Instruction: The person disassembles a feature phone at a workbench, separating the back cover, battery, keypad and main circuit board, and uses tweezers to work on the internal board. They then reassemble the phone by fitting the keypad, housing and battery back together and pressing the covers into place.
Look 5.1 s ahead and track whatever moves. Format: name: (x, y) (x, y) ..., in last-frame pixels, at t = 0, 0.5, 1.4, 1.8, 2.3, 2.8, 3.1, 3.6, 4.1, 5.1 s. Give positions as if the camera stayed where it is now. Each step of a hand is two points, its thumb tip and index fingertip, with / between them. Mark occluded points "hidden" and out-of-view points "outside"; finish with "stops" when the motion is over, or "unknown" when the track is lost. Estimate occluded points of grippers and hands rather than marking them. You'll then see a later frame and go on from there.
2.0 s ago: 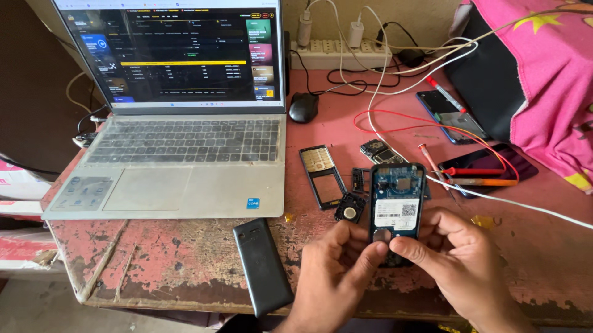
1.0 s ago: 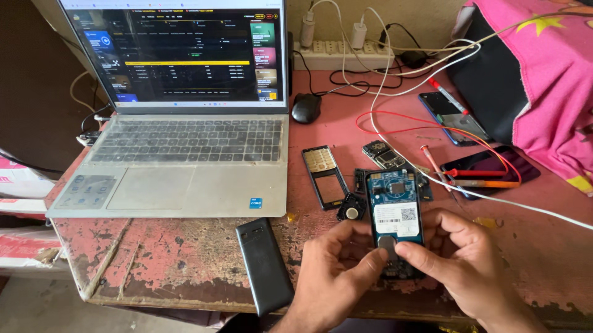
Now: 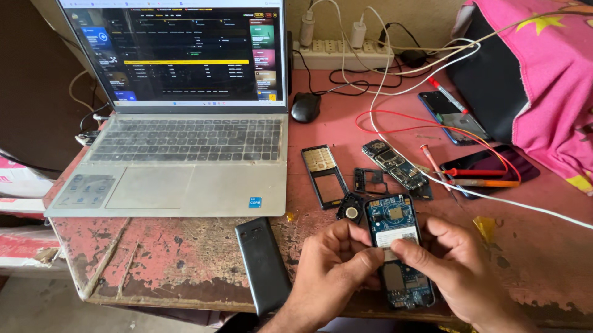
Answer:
feature phone body with blue circuit board: (399, 252) (404, 261) (375, 268) (384, 283) (383, 296) (380, 299) stops
metal tweezers: hidden (386, 202) (386, 202) (386, 202) (402, 211) (486, 216) (469, 223) (456, 277) (469, 231) (471, 236)
left hand: (377, 252)/(371, 246) (375, 245)/(371, 240) (363, 239)/(362, 234) (380, 251)/(381, 240) (395, 284)/(390, 258) (389, 287)/(389, 262) (391, 287)/(391, 262) (391, 285)/(390, 264) (390, 284)/(390, 262) (390, 291)/(391, 271)
right hand: (402, 248)/(390, 230) (404, 257)/(395, 229) (412, 234)/(406, 222) (455, 196)/(455, 181) (434, 227)/(421, 198) (450, 242)/(441, 234) (430, 250)/(435, 225) (406, 269)/(421, 252) (426, 252)/(436, 232) (424, 258)/(434, 240)

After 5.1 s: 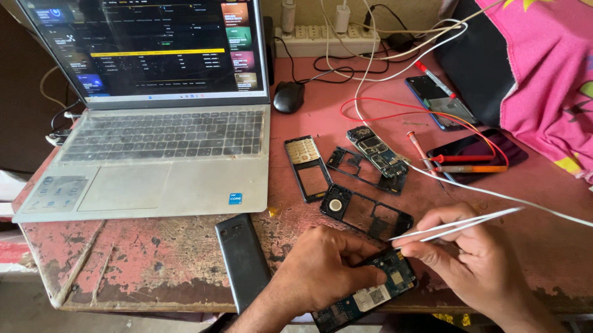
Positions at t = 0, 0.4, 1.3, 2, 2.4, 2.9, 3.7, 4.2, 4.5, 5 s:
metal tweezers: (458, 224) (446, 217) (456, 217) (457, 252) (456, 275) (468, 226) (448, 213) (437, 207) (442, 224) (450, 262)
left hand: (379, 282)/(380, 261) (380, 287)/(382, 264) (381, 291)/(383, 262) (382, 281)/(383, 256) (373, 261)/(371, 254) (374, 261)/(375, 252) (377, 267)/(374, 260) (379, 273)/(377, 261) stops
right hand: (414, 247)/(423, 229) (410, 252)/(417, 235) (420, 249)/(428, 232) (406, 263)/(420, 243) (401, 266)/(413, 248) (419, 245)/(426, 226) (412, 239)/(414, 225) (407, 244)/(411, 232) (405, 255)/(411, 247) (404, 270)/(418, 247)

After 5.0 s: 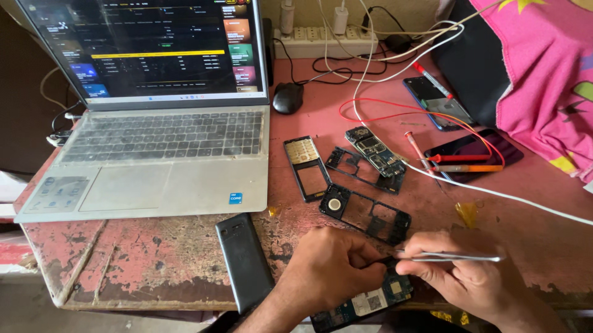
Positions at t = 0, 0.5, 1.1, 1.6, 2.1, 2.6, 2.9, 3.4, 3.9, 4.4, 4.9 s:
feature phone body with blue circuit board: (364, 298) (364, 297) (364, 292) (371, 267) (383, 253) (382, 253) (375, 235) (378, 239) (376, 237) (374, 242) (380, 241)
metal tweezers: (447, 258) (483, 245) (430, 215) (459, 207) (512, 234) (508, 301) (488, 255) (464, 216) (457, 215) (455, 220) (455, 206)
left hand: (380, 274)/(375, 266) (383, 272)/(371, 267) (375, 267)/(364, 264) (366, 240)/(366, 233) (380, 245)/(381, 232) (373, 243)/(373, 235) (355, 234)/(365, 214) (352, 220)/(359, 198) (349, 224)/(358, 204) (348, 224)/(358, 206) (364, 236)/(360, 193)
right hand: (403, 269)/(416, 246) (488, 210)/(472, 235) (395, 257)/(428, 247) (405, 241)/(446, 242) (418, 258)/(463, 253) (397, 265)/(451, 272) (389, 253)/(439, 243) (390, 239)/(434, 234) (386, 238)/(432, 232) (385, 243)/(433, 240) (394, 236)/(430, 226)

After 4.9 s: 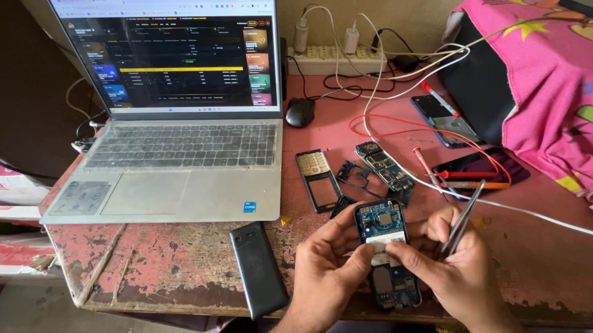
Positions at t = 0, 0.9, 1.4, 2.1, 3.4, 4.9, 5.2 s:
feature phone body with blue circuit board: (387, 254) (335, 225) (352, 227) (362, 229) (379, 239) (387, 264) (377, 247)
black rear housing with round speaker: (344, 205) (392, 202) (354, 224) (363, 228) (379, 237) (387, 264) (377, 245)
metal tweezers: (462, 221) (444, 206) (388, 235) (399, 242) (430, 239) (414, 247) (416, 226)
left hand: (372, 249)/(368, 206) (313, 223)/(305, 206) (330, 232)/(321, 191) (342, 230)/(337, 198) (355, 239)/(353, 210) (375, 242)/(378, 231) (343, 218)/(350, 202)
right hand: (401, 250)/(437, 240) (420, 223)/(429, 217) (383, 268)/(380, 223) (392, 262)/(387, 209) (402, 244)/(409, 211) (383, 252)/(393, 242) (404, 239)/(398, 222)

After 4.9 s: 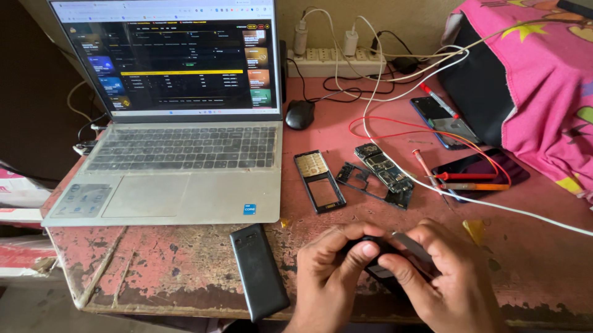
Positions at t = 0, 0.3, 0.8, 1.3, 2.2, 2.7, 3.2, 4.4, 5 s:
feature phone body with blue circuit board: (387, 266) (377, 249) (370, 229) (363, 217) (355, 229) (374, 238) (392, 252) (389, 261) (391, 252)
black rear housing with round speaker: (387, 266) (377, 247) (370, 227) (363, 216) (355, 229) (374, 238) (392, 252) (389, 263) (390, 256)
metal tweezers: (414, 249) (416, 227) (434, 210) (415, 214) (389, 238) (419, 221) (449, 221) (442, 266) (442, 264)
left hand: (374, 244)/(378, 233) (343, 220)/(349, 203) (351, 237)/(329, 189) (344, 229)/(320, 184) (352, 233)/(347, 202) (364, 250)/(372, 215) (382, 254)/(383, 237) (382, 269)/(380, 243) (383, 265)/(381, 232)
right hand: (383, 254)/(394, 244) (405, 241)/(398, 223) (415, 227)/(408, 217) (403, 240)/(401, 237) (377, 255)/(371, 240) (401, 239)/(393, 228) (421, 246)/(413, 217) (394, 266)/(401, 244) (397, 261)/(404, 238)

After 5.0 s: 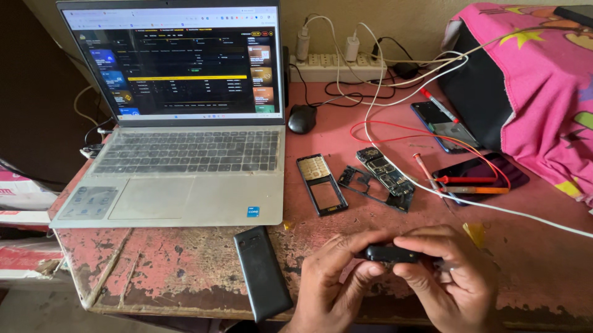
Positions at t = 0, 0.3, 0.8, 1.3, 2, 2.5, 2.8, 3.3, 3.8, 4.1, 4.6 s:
feature phone body with blue circuit board: (392, 253) (395, 251) (367, 241) (381, 258) stops
black rear housing with round speaker: (392, 257) (395, 255) (367, 241) (381, 258) stops
metal tweezers: (443, 266) (444, 260) (411, 230) (409, 233) (388, 222) stops
dark phone back cover: (262, 273) (262, 273) (262, 273) (262, 273) (262, 273) (262, 273) (262, 273) (250, 237) (296, 227) (245, 266) (266, 254)
loose phone circuit board: (385, 171) (385, 171) (385, 171) (385, 171) (385, 171) (385, 171) (385, 171) (385, 171) (385, 171) (396, 185) (396, 182)
black plastic inner phone frame: (374, 189) (374, 189) (374, 189) (374, 189) (374, 189) (374, 189) (374, 189) (374, 189) (374, 189) (382, 199) (389, 198)
left hand: (385, 267)/(382, 235) (380, 263)/(384, 242) (350, 243)/(333, 208) (371, 272)/(338, 224) (374, 288)/(356, 236) (376, 289)/(356, 236) (375, 287)/(354, 237) (304, 259)/(258, 237) (293, 257)/(300, 225) (303, 248)/(310, 225) (352, 263)/(335, 240)
right hand: (398, 263)/(405, 241) (399, 263)/(405, 238) (394, 254)/(389, 226) (398, 240)/(407, 239) (415, 224)/(412, 213) (410, 226)/(408, 212) (419, 220)/(418, 212) (414, 221)/(412, 214) (412, 216)/(405, 187) (408, 213)/(421, 212) (425, 206)/(434, 201)

